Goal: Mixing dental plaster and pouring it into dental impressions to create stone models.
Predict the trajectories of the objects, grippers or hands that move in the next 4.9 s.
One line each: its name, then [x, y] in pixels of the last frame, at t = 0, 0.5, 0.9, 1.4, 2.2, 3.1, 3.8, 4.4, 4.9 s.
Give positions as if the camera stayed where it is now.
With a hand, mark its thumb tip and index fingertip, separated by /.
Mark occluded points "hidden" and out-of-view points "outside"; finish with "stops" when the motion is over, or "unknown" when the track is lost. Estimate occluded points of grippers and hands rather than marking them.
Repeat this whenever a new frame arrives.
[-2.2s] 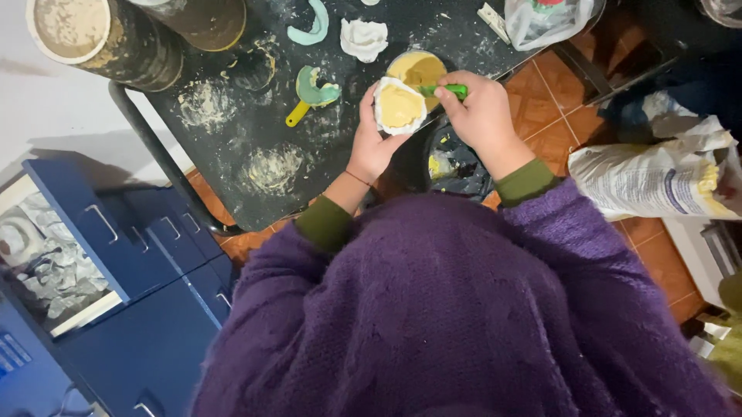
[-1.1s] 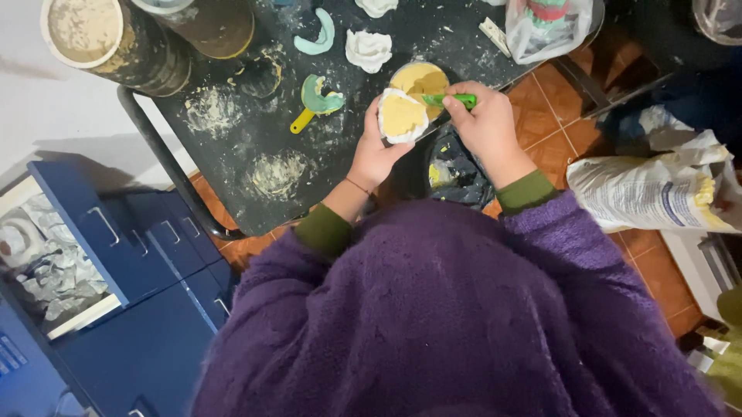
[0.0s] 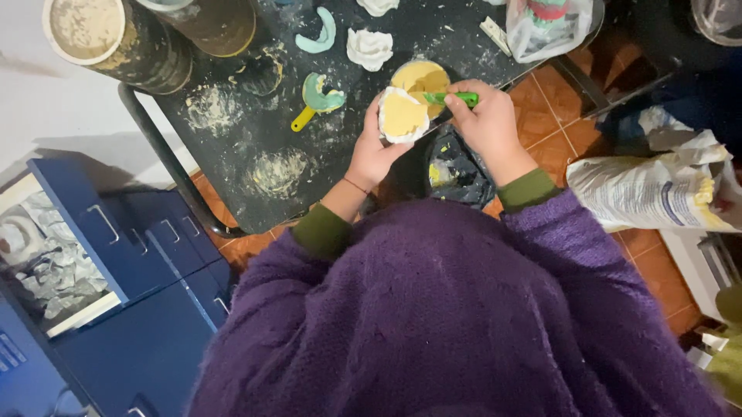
white dental impression filled with yellow plaster: [402, 116] [400, 115] [392, 113] [378, 100] [396, 104] [406, 103] [396, 99] [391, 100] [357, 97]
green-handled spatula: [443, 98] [444, 99] [443, 102] [438, 119] [450, 109] [451, 124] [463, 116] [442, 129] [445, 108]
left hand: [410, 141]/[385, 93] [409, 141]/[384, 94] [401, 140]/[373, 88] [389, 122]/[364, 86] [405, 131]/[371, 77] [416, 136]/[386, 78] [409, 132]/[375, 77] [403, 132]/[368, 78] [374, 128]/[346, 76]
right hand: [450, 99]/[454, 93] [450, 100]/[453, 94] [449, 104]/[453, 94] [444, 127]/[444, 116] [494, 118]/[491, 105] [464, 144]/[467, 127] [488, 137]/[491, 123] [462, 147]/[464, 133] [461, 106]/[458, 101]

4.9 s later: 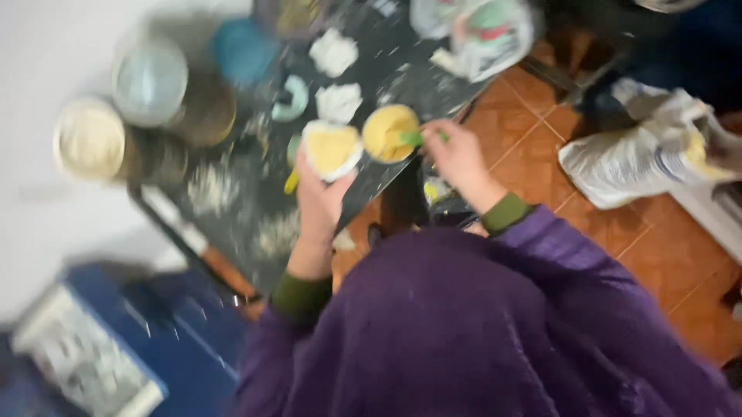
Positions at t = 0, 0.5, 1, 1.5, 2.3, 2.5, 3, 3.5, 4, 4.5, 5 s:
white dental impression filled with yellow plaster: [332, 149] [438, 144] [692, 72] outside outside outside outside outside outside hidden hidden
green-handled spatula: [414, 138] [431, 139] stops
left hand: [354, 172]/[319, 133] [450, 172]/[412, 124] [680, 106]/[654, 45] outside outside outside outside [644, 25]/[620, 41] [529, 222]/[522, 218] [441, 343]/[422, 344] [388, 382]/[373, 377]
right hand: [429, 132]/[426, 127] [560, 157]/[579, 130] [725, 238]/[735, 232] outside outside outside outside outside [697, 92]/[722, 89] [561, 181]/[559, 165] [455, 170]/[456, 134]

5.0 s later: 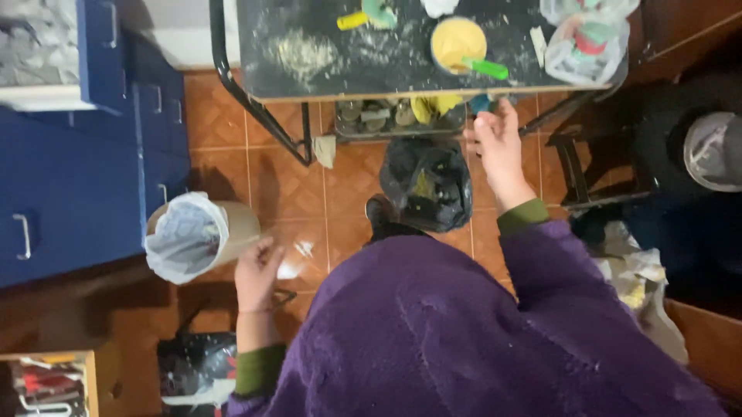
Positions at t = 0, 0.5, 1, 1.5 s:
green-handled spatula: [478, 65] [487, 44] outside outside
mixing cup of yellow plaster: [458, 45] [458, 45] [422, 50] [423, 42]
left hand: [281, 249]/[271, 239] [307, 132]/[300, 122] outside/[440, 10] outside
right hand: [480, 121]/[502, 100] [504, 46]/[504, 35] [483, 16]/[480, 4] outside

